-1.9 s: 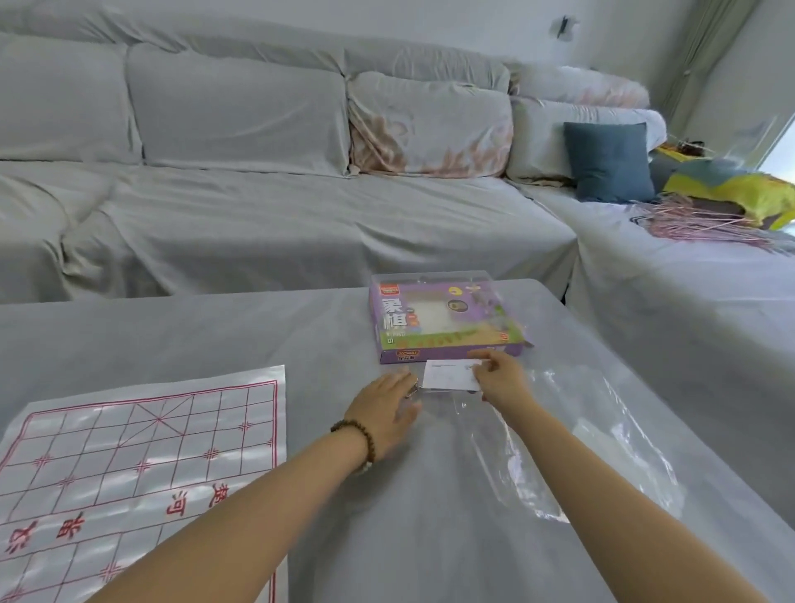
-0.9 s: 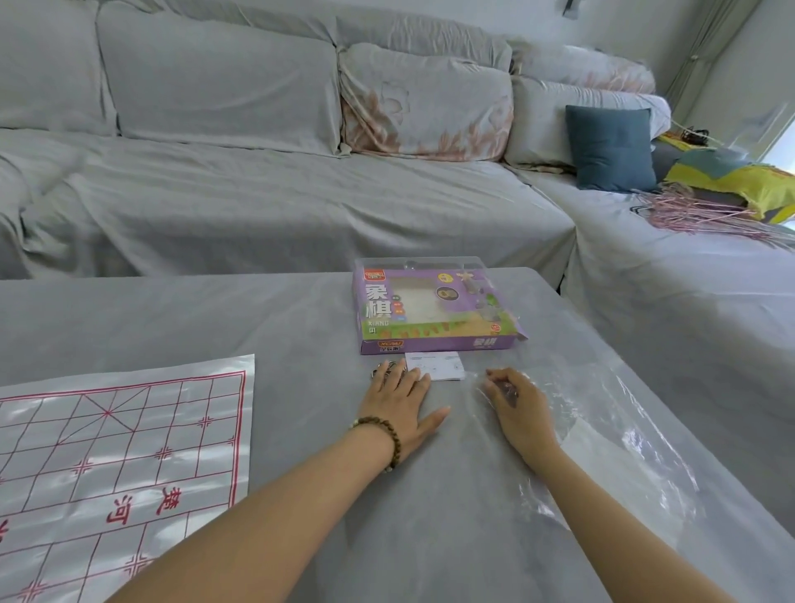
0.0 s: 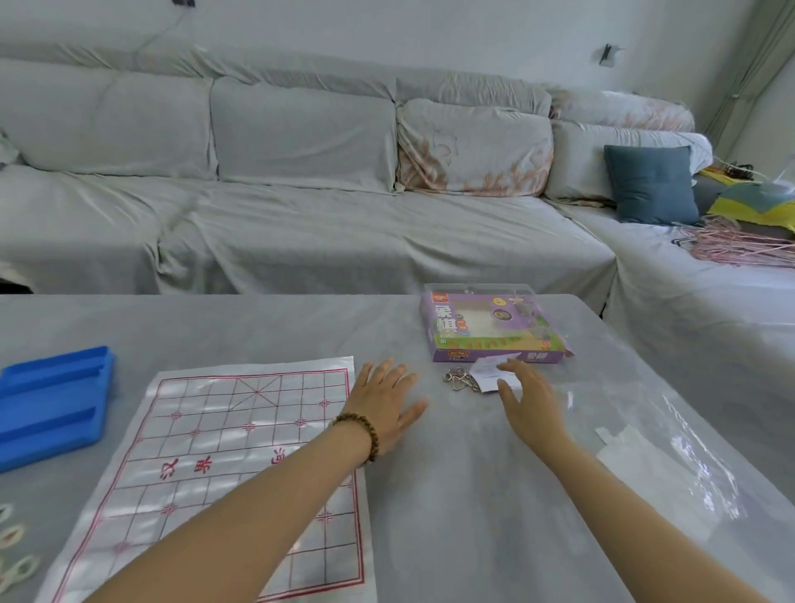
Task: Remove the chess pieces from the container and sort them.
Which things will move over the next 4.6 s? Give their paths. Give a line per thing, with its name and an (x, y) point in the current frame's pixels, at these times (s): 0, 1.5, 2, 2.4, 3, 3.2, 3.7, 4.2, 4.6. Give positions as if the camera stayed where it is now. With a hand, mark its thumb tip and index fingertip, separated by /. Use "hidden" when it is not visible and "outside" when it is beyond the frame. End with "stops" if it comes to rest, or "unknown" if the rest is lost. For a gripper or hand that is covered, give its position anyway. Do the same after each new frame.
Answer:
blue plastic case with clear lid: (50, 405) (106, 361) (511, 440) (535, 547) (524, 536) (532, 532) (545, 520) stops
white and red chessboard sheet: (238, 460) (238, 460) (238, 460) (238, 460) (238, 460) (238, 460) (238, 460) (227, 459) (219, 462)
left hand: (424, 394)/(417, 366) outside (354, 441)/(360, 414) (410, 417)/(393, 409) (462, 469)/(425, 435) (470, 454)/(435, 423) (304, 483)/(288, 450) (185, 551)/(175, 494) outside
right hand: (502, 382)/(498, 367) (181, 372)/(189, 351) (558, 461)/(559, 439) (587, 507)/(578, 525) (594, 513)/(607, 530) (594, 512)/(609, 523) (455, 495)/(452, 480) (259, 538)/(285, 476) (130, 559)/(159, 493)

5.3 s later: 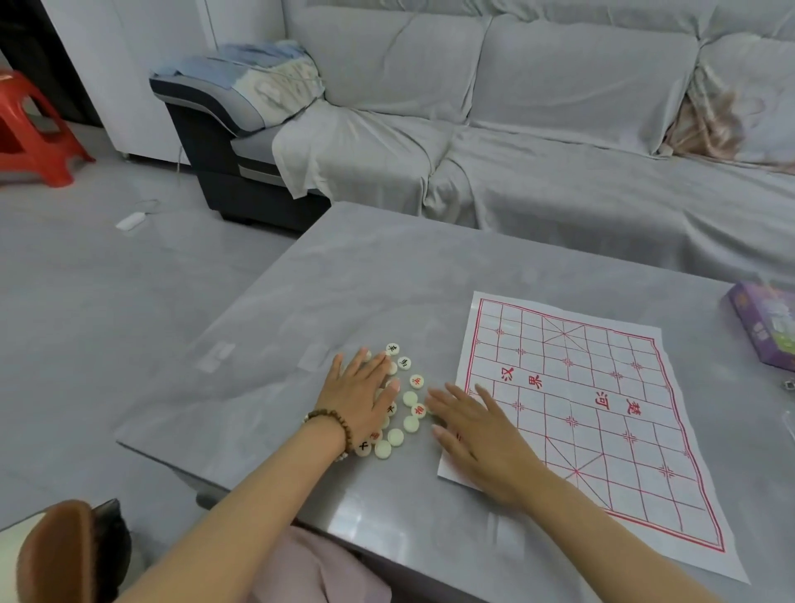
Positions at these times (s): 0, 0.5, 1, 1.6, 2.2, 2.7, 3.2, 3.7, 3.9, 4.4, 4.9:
round chess piece with black character: (393, 349) (400, 322) (391, 298) stops
round chess piece with black character: (404, 362) (411, 322) (405, 299) stops
round chess piece with red character: (416, 380) (416, 380) (416, 380) (428, 399) hidden hidden hidden hidden hidden hidden hidden
round chess piece with red character: hidden hidden (348, 379) (348, 379) (348, 379) (348, 379) (348, 379) (317, 353) hidden hidden hidden
left hand: (393, 377)/(392, 351) (409, 339)/(408, 317) (380, 308)/(386, 294) (345, 395)/(349, 362) (354, 393)/(360, 367) (338, 338)/(338, 322) (308, 365)/(324, 339) (304, 374)/(319, 340) (332, 351)/(334, 324) (361, 353)/(369, 331) (389, 342)/(382, 346)
right hand: (441, 426)/(422, 387) (426, 359)/(428, 333) (418, 323)/(404, 298) (450, 429)/(425, 391) (433, 392)/(427, 366) (383, 346)/(383, 328) (362, 345)/(343, 328) (380, 387)/(369, 364) (391, 349)/(386, 332) (397, 366)/(384, 352) (415, 341)/(413, 345)

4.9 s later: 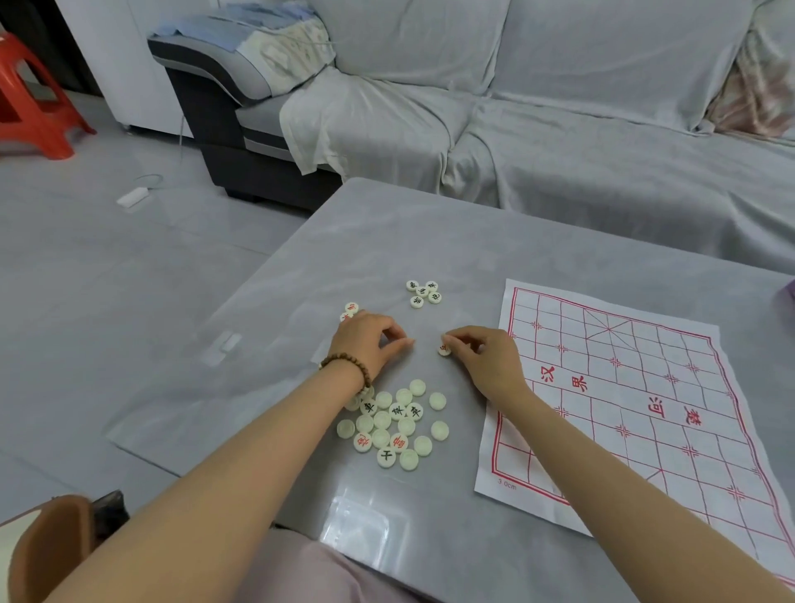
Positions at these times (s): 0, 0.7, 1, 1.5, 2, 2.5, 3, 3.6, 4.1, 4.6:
round chess piece with black character: (364, 362) (364, 362) (364, 362) (384, 360) (389, 352) (418, 331) hidden hidden hidden hidden
round chess piece with black character: (417, 387) (417, 387) (417, 387) (415, 377) (423, 358) hidden hidden hidden hidden hidden
round chess piece with black character: (437, 400) (437, 400) (437, 400) (437, 400) (437, 400) (437, 400) (437, 400) (425, 379) hidden hidden
left hand: (413, 336)/(404, 340) (316, 346)/(335, 343) (347, 368)/(363, 354) (391, 360)/(389, 347) (393, 345)/(388, 337) (410, 340)/(421, 321) (395, 356)/(404, 342) (372, 386)/(371, 373) (385, 373)/(395, 371) (414, 410)/(433, 396)
right hand: (443, 336)/(440, 340) (391, 349)/(384, 327) (409, 330)/(395, 308) (410, 378)/(410, 373) (431, 342)/(427, 340) (443, 347)/(432, 324) (435, 384)/(427, 374) (424, 361)/(431, 372) (413, 407)/(398, 392) (449, 381)/(425, 364)

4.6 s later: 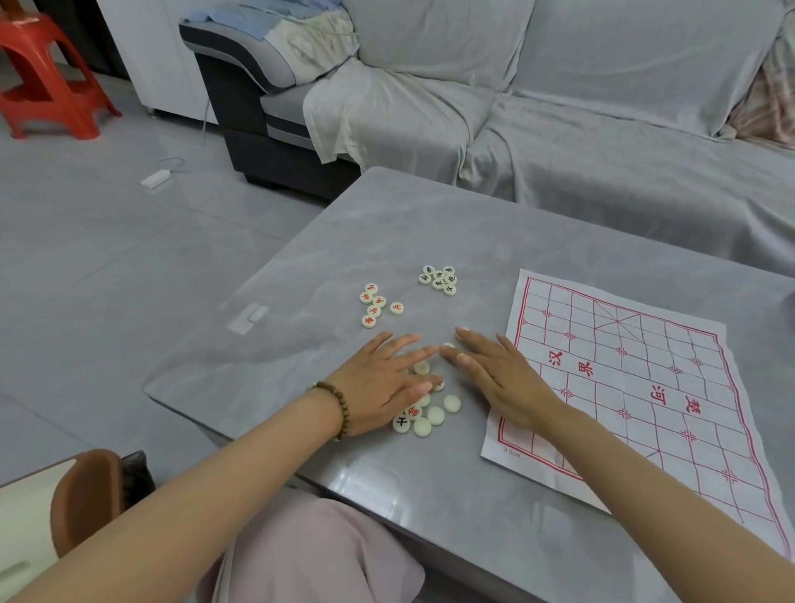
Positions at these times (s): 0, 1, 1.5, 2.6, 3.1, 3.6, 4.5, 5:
round chess piece with red advisor character: (378, 410) (378, 410) (378, 410) (378, 410) (378, 410) (377, 424) (346, 315) hidden
round chess piece with red general character: (414, 410) (414, 410) (414, 410) (414, 410) (414, 410) (416, 415) (400, 322) hidden
round chess piece with black advisor character: (401, 423) (401, 423) (406, 453) (455, 294) hidden hidden hidden hidden
left hand: (429, 379)/(446, 372) (372, 376)/(391, 366) (394, 395)/(397, 382) (440, 290)/(435, 282) (399, 385)/(389, 371) (382, 432)/(377, 408) (352, 314)/(344, 309) (284, 311)/(289, 297)
right hand: (462, 357)/(439, 343) (415, 399)/(387, 382) (406, 469)/(402, 455) (452, 291)/(456, 291) (417, 399)/(410, 389) (405, 415)/(405, 400) (393, 310)/(396, 308) (324, 309)/(316, 290)

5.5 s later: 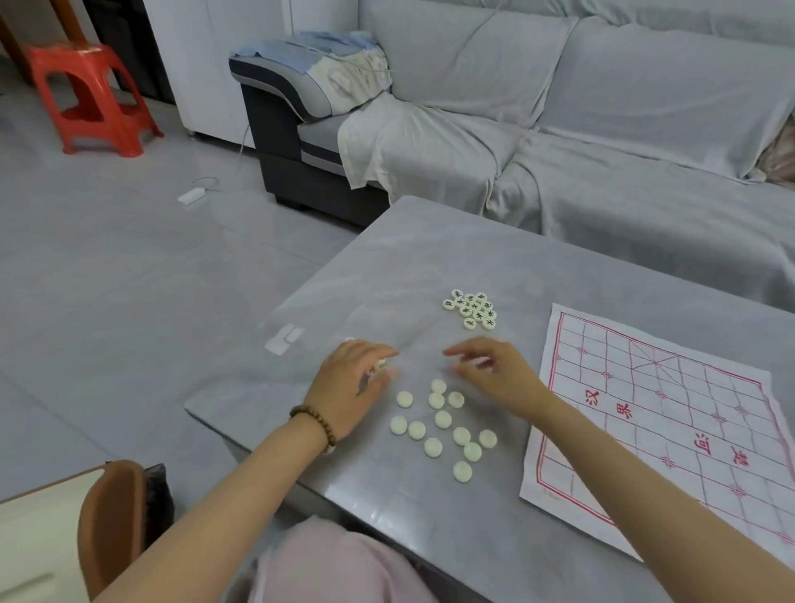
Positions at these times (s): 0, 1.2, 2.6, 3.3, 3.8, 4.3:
left hand: (395, 363)/(400, 350) (439, 404)/(443, 389) (365, 363)/(355, 329) (385, 377)/(397, 340) (391, 380)/(404, 341) (412, 401)/(415, 390)
right hand: (450, 364)/(440, 355) (482, 444)/(473, 431) (420, 404)/(413, 365) (464, 409)/(447, 378) (463, 344)/(460, 321) (435, 415)/(433, 407)

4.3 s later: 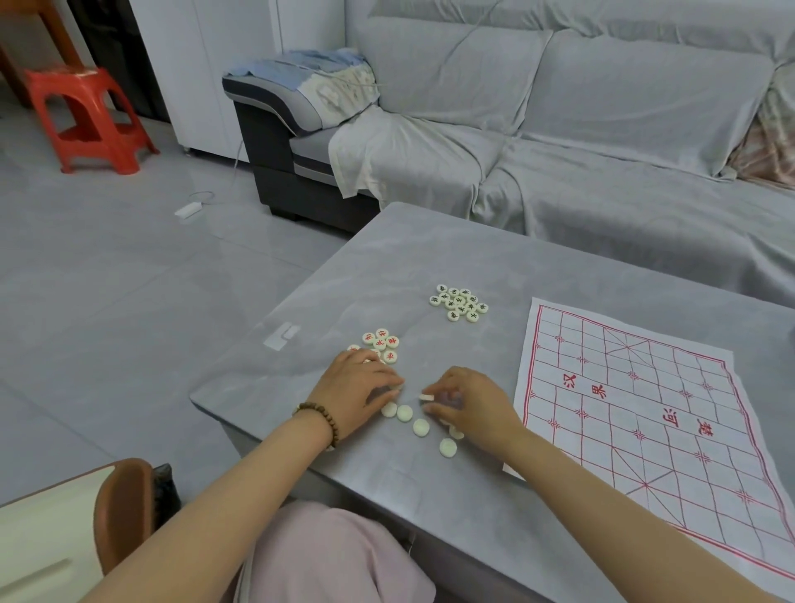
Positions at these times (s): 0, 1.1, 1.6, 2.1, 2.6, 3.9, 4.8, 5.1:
round chess piece with red character: (421, 426) (421, 426) (418, 419) (423, 415) (396, 381) hidden hidden hidden
round chess piece with red character: (426, 398) hidden (401, 366) (401, 366) (401, 366) hidden hidden hidden
round chess piece with black character: hidden hidden hidden hidden hidden (435, 333) (514, 393) (482, 347)
left hand: (401, 386)/(404, 378) (387, 416)/(388, 385) (411, 416)/(407, 404) (410, 390)/(400, 395) (363, 365)/(361, 363) (432, 329)/(432, 328) (454, 364)/(456, 355) (447, 359)/(449, 356)
right hand: (423, 399)/(421, 392) (387, 375)/(380, 349) (413, 416)/(422, 412) (434, 394)/(435, 397) (407, 423)/(392, 376) (436, 331)/(433, 328) (507, 396)/(503, 384) (479, 350)/(474, 342)

